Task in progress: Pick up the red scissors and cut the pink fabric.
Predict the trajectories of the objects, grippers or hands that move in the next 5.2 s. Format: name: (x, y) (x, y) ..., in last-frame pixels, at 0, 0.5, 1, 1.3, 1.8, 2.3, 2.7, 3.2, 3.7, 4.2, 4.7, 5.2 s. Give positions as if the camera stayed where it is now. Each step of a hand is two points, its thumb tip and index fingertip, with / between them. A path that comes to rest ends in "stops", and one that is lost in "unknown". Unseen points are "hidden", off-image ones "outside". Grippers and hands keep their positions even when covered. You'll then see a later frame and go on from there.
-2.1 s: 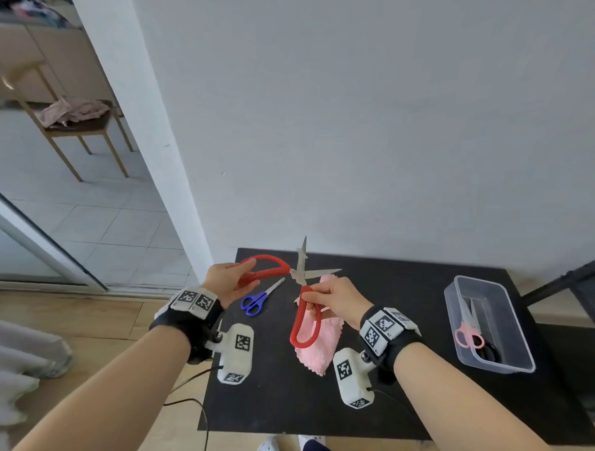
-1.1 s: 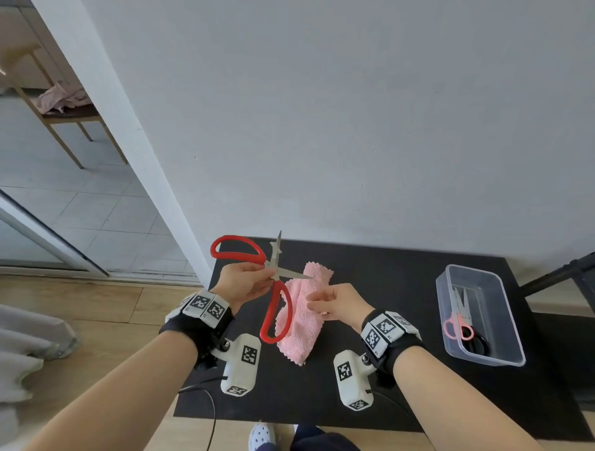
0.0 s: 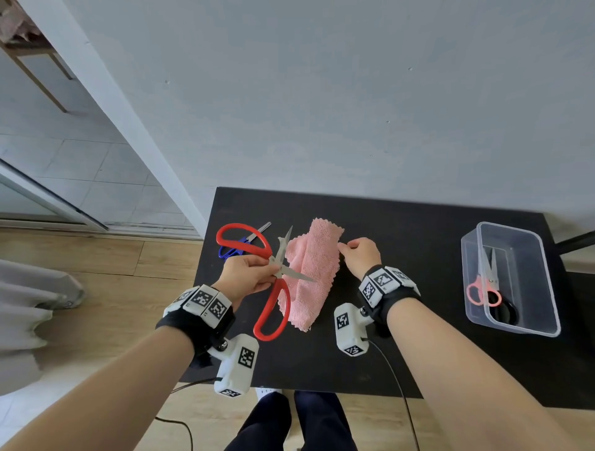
red-handled scissors: (275, 266) (280, 252) (292, 226) (299, 215) (300, 211) (268, 206) (299, 200) (277, 190) (297, 178) (305, 179) (278, 190) (292, 216)
pink and green cloth: (312, 270) (319, 266) (325, 257) (320, 267) (315, 273) (327, 262) (297, 257) (314, 260) (300, 208) (305, 207) (339, 202) (325, 208)
left hand: (279, 264)/(277, 264) (283, 250)/(281, 251) (298, 224)/(292, 227) (306, 217)/(301, 219) (301, 215)/(297, 213) (271, 206)/(269, 208) (301, 203)/(298, 202) (278, 187)/(276, 189) (296, 177)/(299, 179) (303, 178)/(305, 181) (279, 189)/(278, 190) (298, 220)/(295, 222)
right hand: (337, 243)/(344, 246) (336, 236)/(335, 229) (315, 219)/(311, 227) (312, 215)/(310, 216) (313, 222)/(309, 223) (341, 215)/(337, 215) (306, 213)/(304, 209) (333, 212)/(331, 215) (327, 178)/(316, 179) (321, 172)/(312, 176) (360, 171)/(351, 174) (324, 179)/(337, 190)

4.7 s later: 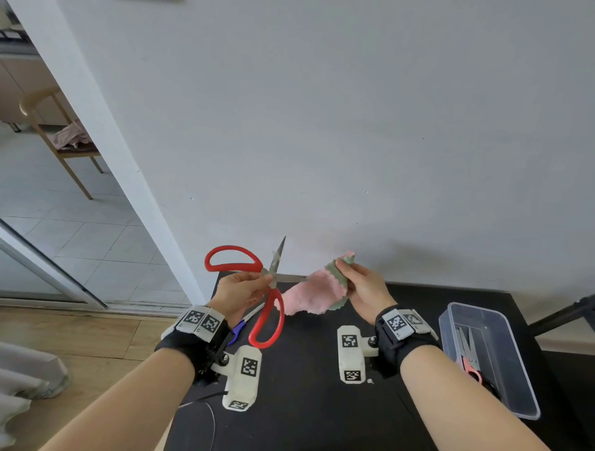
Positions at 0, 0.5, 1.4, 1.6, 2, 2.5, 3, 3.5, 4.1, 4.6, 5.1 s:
red-handled scissors: (271, 278) (281, 300) (292, 304) (293, 305) (267, 308) (283, 302) (276, 304) (288, 299) (289, 299) (290, 297) (277, 298)
pink and green cloth: (318, 290) (305, 295) (305, 356) (306, 356) (329, 347) (317, 342) (333, 307) (308, 357) (321, 351) (323, 351) (335, 323)
left hand: (272, 277)/(271, 277) (287, 304)/(284, 305) (294, 307)/(293, 305) (296, 307)/(295, 306) (268, 306)/(267, 310) (283, 302)/(282, 303) (278, 303)/(277, 306) (288, 299)/(286, 300) (288, 301)/(286, 301) (292, 298)/(288, 300) (279, 297)/(276, 301)
right hand: (336, 262)/(330, 264) (307, 270)/(316, 280) (302, 308)/(303, 305) (307, 309)/(307, 307) (335, 304)/(345, 308) (289, 295)/(289, 294) (317, 263)/(322, 272) (291, 298)/(292, 295) (301, 301)/(304, 302) (306, 297)/(311, 300) (335, 273)/(350, 286)

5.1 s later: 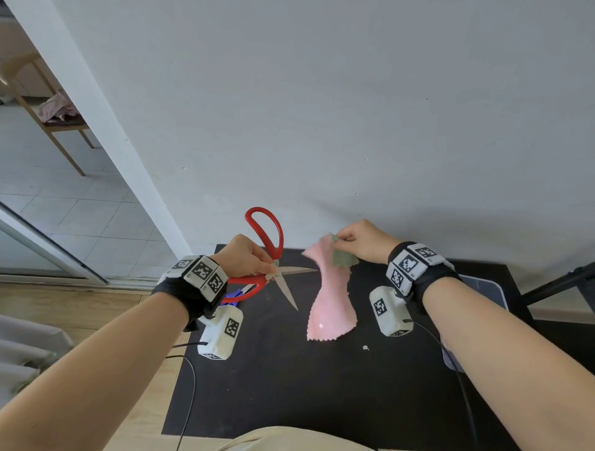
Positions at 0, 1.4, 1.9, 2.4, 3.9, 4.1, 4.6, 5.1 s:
red-handled scissors: (274, 269) (268, 274) (284, 271) (280, 271) (280, 261) (274, 258) (266, 246) (260, 227)
pink and green cloth: (332, 292) (342, 291) (310, 304) (316, 304) (304, 277) (308, 275) (323, 273) (321, 275)
left hand: (276, 267)/(273, 271) (270, 272)/(268, 276) (285, 271)/(282, 274) (282, 272)/(278, 275) (283, 261)/(285, 264) (279, 258)/(280, 264) (268, 239)/(268, 245) (264, 231)/(274, 226)
right hand: (333, 244)/(347, 256) (319, 261)/(319, 260) (289, 273)/(289, 269) (296, 274)/(298, 273) (320, 240)/(312, 239) (328, 237)/(321, 235) (341, 237)/(334, 237) (338, 240)/(331, 240)

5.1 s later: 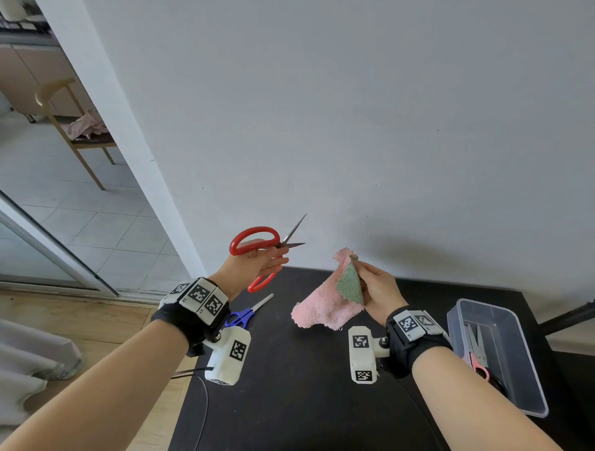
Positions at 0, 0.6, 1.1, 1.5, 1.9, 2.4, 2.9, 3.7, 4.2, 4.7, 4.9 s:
red-handled scissors: (274, 247) (283, 247) (297, 260) (298, 267) (299, 273) (287, 271) (290, 251) (292, 259) (289, 294) (298, 296) (298, 292)
pink and green cloth: (333, 297) (332, 296) (323, 294) (311, 315) (312, 318) (325, 325) (312, 281) (326, 280) (345, 290) (316, 332) (320, 333)
left hand: (278, 251)/(287, 246) (282, 242)/(286, 242) (293, 276)/(297, 260) (302, 272)/(299, 272) (300, 272)/(298, 277) (288, 269)/(288, 273) (287, 251)/(291, 252) (293, 258)/(294, 261) (292, 291)/(292, 293) (301, 295)/(298, 296) (300, 291)/(297, 293)
right hand: (350, 262)/(343, 261) (348, 263)/(341, 262) (335, 262)/(326, 262) (309, 271)/(308, 272) (305, 281)/(303, 283) (326, 294)/(323, 297) (311, 258)/(305, 257) (334, 252)/(329, 253) (335, 262)/(337, 263) (305, 296)/(306, 295) (303, 294)/(304, 291)

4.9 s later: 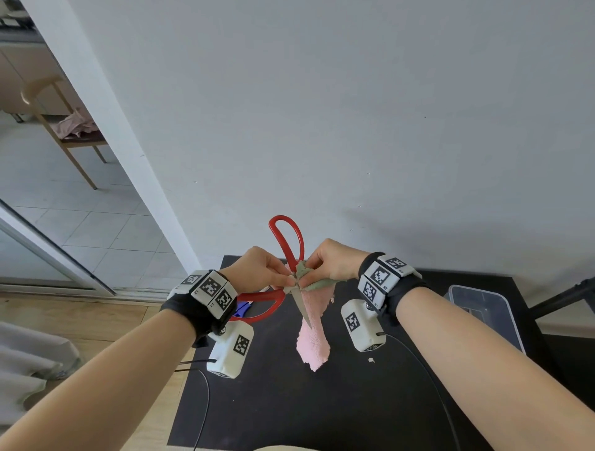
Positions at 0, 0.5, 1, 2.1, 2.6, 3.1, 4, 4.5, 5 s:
red-handled scissors: (292, 282) (281, 286) (283, 272) (274, 281) (264, 249) (265, 242) (271, 278) (269, 285) (301, 319)
pink and green cloth: (314, 321) (331, 314) (307, 290) (324, 283) (306, 297) (304, 308) (308, 287) stops
left hand: (294, 280)/(291, 282) (284, 285)/(282, 291) (284, 270)/(283, 275) (275, 281)/(272, 286) (265, 246)/(266, 250) (267, 242)/(270, 243) (244, 279)/(251, 274) (248, 291)/(256, 286) (292, 315)/(295, 308)
right hand: (297, 283)/(298, 281) (325, 281)/(329, 281) (314, 260)/(307, 262) (324, 256)/(322, 257) (301, 280)/(301, 269) (282, 282)/(278, 276) (285, 305)/(283, 300) (287, 306)/(284, 301) (283, 340)/(305, 314)

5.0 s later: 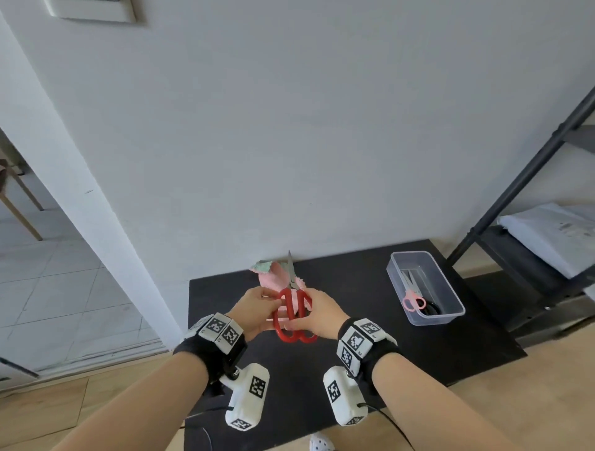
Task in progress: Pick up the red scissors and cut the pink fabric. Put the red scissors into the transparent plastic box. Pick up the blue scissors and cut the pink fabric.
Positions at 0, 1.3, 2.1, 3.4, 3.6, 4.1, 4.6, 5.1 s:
red-handled scissors: (293, 302) (426, 296) (421, 298) (425, 295) stops
blue-handled scissors: (223, 325) (223, 325) (223, 325) (223, 325) (223, 325) (223, 322) (232, 303) (255, 276)
left hand: (283, 304)/(282, 298) (385, 301)/(386, 306) (374, 301)/(375, 305) (195, 330)/(202, 330) (194, 328)/(202, 327) (210, 335)/(215, 334) (226, 316)/(229, 313) (237, 292)/(241, 293)
right hand: (281, 326)/(292, 301) (425, 298)/(428, 287) (425, 283)/(424, 280) (243, 323)/(246, 318) (226, 331)/(233, 329) (222, 333)/(227, 336) (232, 314)/(229, 315) (266, 297)/(262, 299)

